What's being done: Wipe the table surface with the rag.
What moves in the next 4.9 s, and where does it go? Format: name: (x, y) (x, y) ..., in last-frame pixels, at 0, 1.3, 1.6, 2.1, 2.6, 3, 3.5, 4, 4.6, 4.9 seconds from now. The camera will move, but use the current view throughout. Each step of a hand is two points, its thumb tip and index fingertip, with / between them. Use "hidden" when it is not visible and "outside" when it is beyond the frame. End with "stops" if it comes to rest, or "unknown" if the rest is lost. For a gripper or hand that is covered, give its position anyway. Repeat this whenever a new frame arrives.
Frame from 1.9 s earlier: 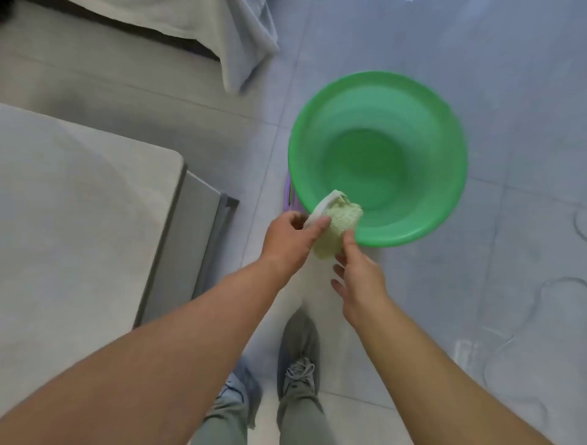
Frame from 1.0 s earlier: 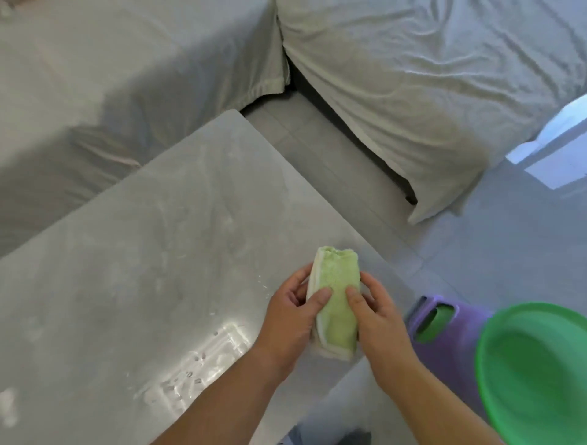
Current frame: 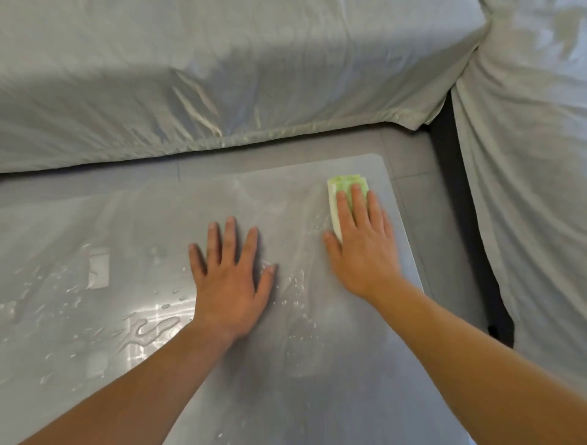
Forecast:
green and white rag: (351, 212) (299, 237) (312, 224) (352, 256) (308, 179) (297, 207) (325, 222) (370, 231) (396, 288) (367, 235)
left hand: (270, 261)/(251, 226) (268, 263)/(240, 232) (271, 267)/(246, 235) (273, 268)/(248, 231) (250, 263)/(248, 241) (245, 302)/(228, 261) (248, 308)/(226, 261) (260, 306)/(229, 263) stops
right hand: (328, 229)/(344, 190) (312, 257)/(289, 229) (309, 250)/(303, 214) (344, 274)/(345, 236) (301, 199)/(302, 165) (297, 228)/(288, 195) (316, 241)/(320, 206) (357, 252)/(367, 217) (381, 310)/(394, 274) (347, 257)/(363, 223)

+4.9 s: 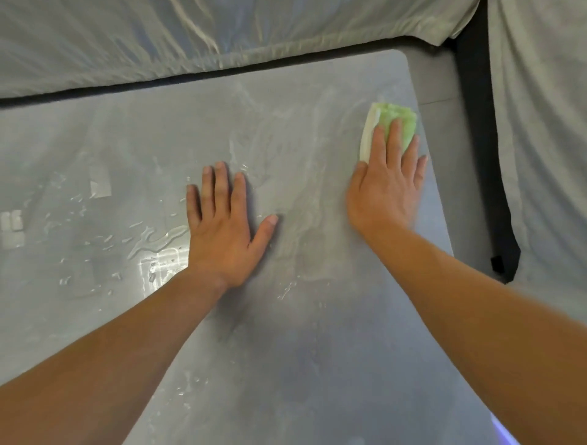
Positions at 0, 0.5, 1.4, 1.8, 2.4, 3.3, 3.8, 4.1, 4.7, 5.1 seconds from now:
green and white rag: (386, 139) (278, 188) (299, 253) (363, 234) (411, 257) (298, 309) (302, 363) (359, 325) (435, 379) (464, 342)
left hand: (272, 211)/(235, 171) (241, 251)/(218, 216) (242, 265)/(217, 224) (272, 290)/(255, 243) (294, 293)/(267, 245) (259, 307)/(244, 264) (256, 357)/(237, 302) (258, 358)/(236, 303) (304, 395)/(282, 331) (307, 390)/(281, 332)
right hand: (363, 165)/(382, 126) (278, 221)/(271, 179) (291, 282)/(294, 240) (347, 261)/(357, 221) (400, 279)/(408, 240) (299, 346)/(286, 304) (309, 394)/(287, 357) (343, 354)/(354, 313) (418, 403)/(429, 360) (448, 365)/(460, 326)

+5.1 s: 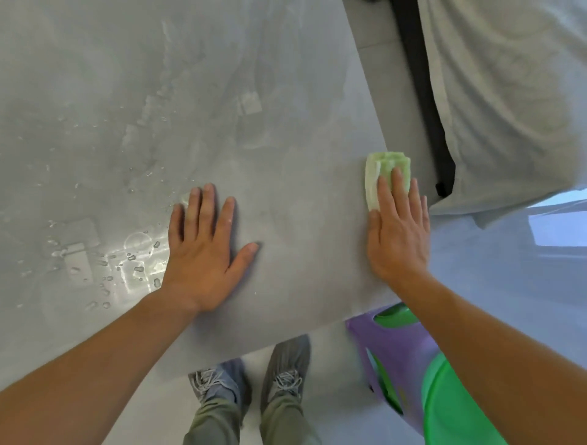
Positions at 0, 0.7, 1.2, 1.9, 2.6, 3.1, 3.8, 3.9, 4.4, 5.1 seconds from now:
green and white rag: (389, 188) (333, 222) (265, 250) (356, 256) (240, 200) (221, 160) (158, 187) (170, 161) (188, 80) (174, 22)
left hand: (252, 239)/(226, 196) (244, 241)/(225, 199) (181, 267)/(171, 223) (184, 269)/(171, 223) (137, 226)/(120, 187) (127, 225)/(118, 183) (96, 161)/(88, 133) (99, 131)/(80, 98) (111, 99)/(91, 69) (95, 48)/(66, 22)
right hand: (378, 211)/(385, 176) (329, 252)/(326, 215) (264, 282)/(258, 241) (332, 278)/(358, 244) (234, 226)/(234, 186) (213, 185)/(216, 146) (162, 225)/(144, 188) (182, 186)/(165, 150) (195, 110)/(179, 75) (173, 58)/(165, 18)

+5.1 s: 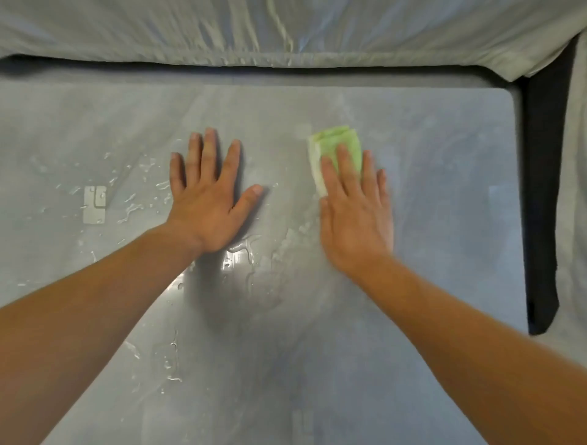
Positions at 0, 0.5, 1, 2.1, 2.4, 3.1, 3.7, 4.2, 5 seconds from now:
green and white rag: (338, 165) (266, 149) (269, 131) (257, 232) (299, 182) (228, 227) (287, 240) (238, 314) (252, 350)
left hand: (257, 183)/(232, 141) (255, 184)/(229, 137) (209, 196)/(188, 150) (194, 262)/(193, 227) (193, 265)/(193, 228) (161, 271)/(160, 231) (151, 349)/(161, 305) (142, 360)/(148, 307) outside/(107, 393)
right hand: (326, 199)/(329, 157) (276, 183)/(261, 142) (274, 162)/(265, 124) (249, 265)/(248, 225) (284, 213)/(297, 174) (238, 259)/(225, 220) (278, 267)/(285, 227) (221, 348)/(232, 304) (236, 371)/(258, 334)

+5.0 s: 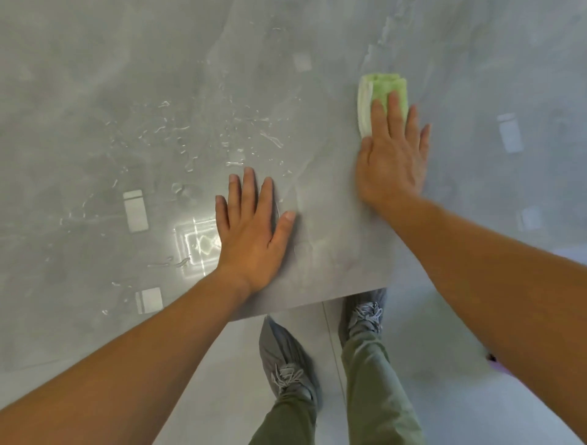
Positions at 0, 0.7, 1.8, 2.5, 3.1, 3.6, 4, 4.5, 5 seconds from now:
green and white rag: (383, 112) (307, 254) (291, 130) (238, 138) (262, 80) (263, 23) (238, 20) outside outside
left hand: (288, 210)/(266, 174) (283, 206)/(260, 174) (198, 180)/(202, 167) (189, 143)/(188, 138) (202, 66)/(175, 41) (180, 32)/(164, 19) (190, 21)/outside (188, 17)/outside (185, 14)/outside
right hand: (371, 138)/(384, 100) (309, 291)/(294, 254) (288, 161)/(282, 122) (250, 169)/(229, 128) (278, 109)/(255, 74) (276, 52)/(257, 21) (257, 44)/(236, 19) outside outside

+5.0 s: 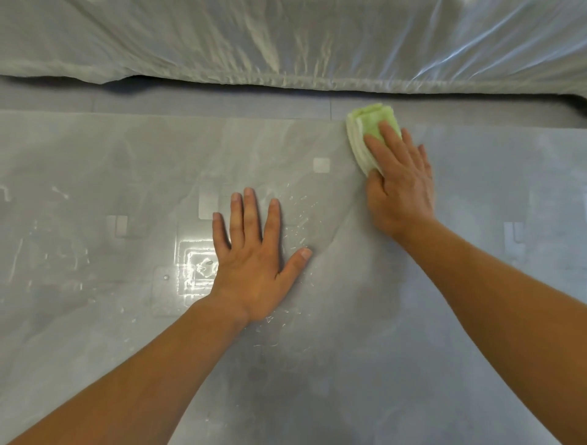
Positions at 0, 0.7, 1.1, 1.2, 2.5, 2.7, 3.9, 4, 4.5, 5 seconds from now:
green and white rag: (377, 141) (316, 174) (293, 212) (323, 175) (296, 224) (282, 229) (307, 256) (284, 322) (301, 326) (275, 288)
left hand: (304, 244)/(270, 194) (269, 234)/(248, 190) (230, 269)/(213, 228) (233, 279)/(215, 236) (226, 211)/(233, 197) (230, 235)/(225, 204) (204, 356)/(188, 300) (208, 360)/(190, 299) (197, 366)/(189, 302) (188, 363)/(181, 302)
right hand: (377, 172)/(368, 137) (325, 204)/(311, 172) (304, 241)/(290, 209) (318, 203)/(316, 169) (302, 233)/(308, 208) (276, 251)/(262, 217) (298, 279)/(296, 239) (285, 345)/(269, 306) (290, 348)/(295, 303) (274, 310)/(263, 271)

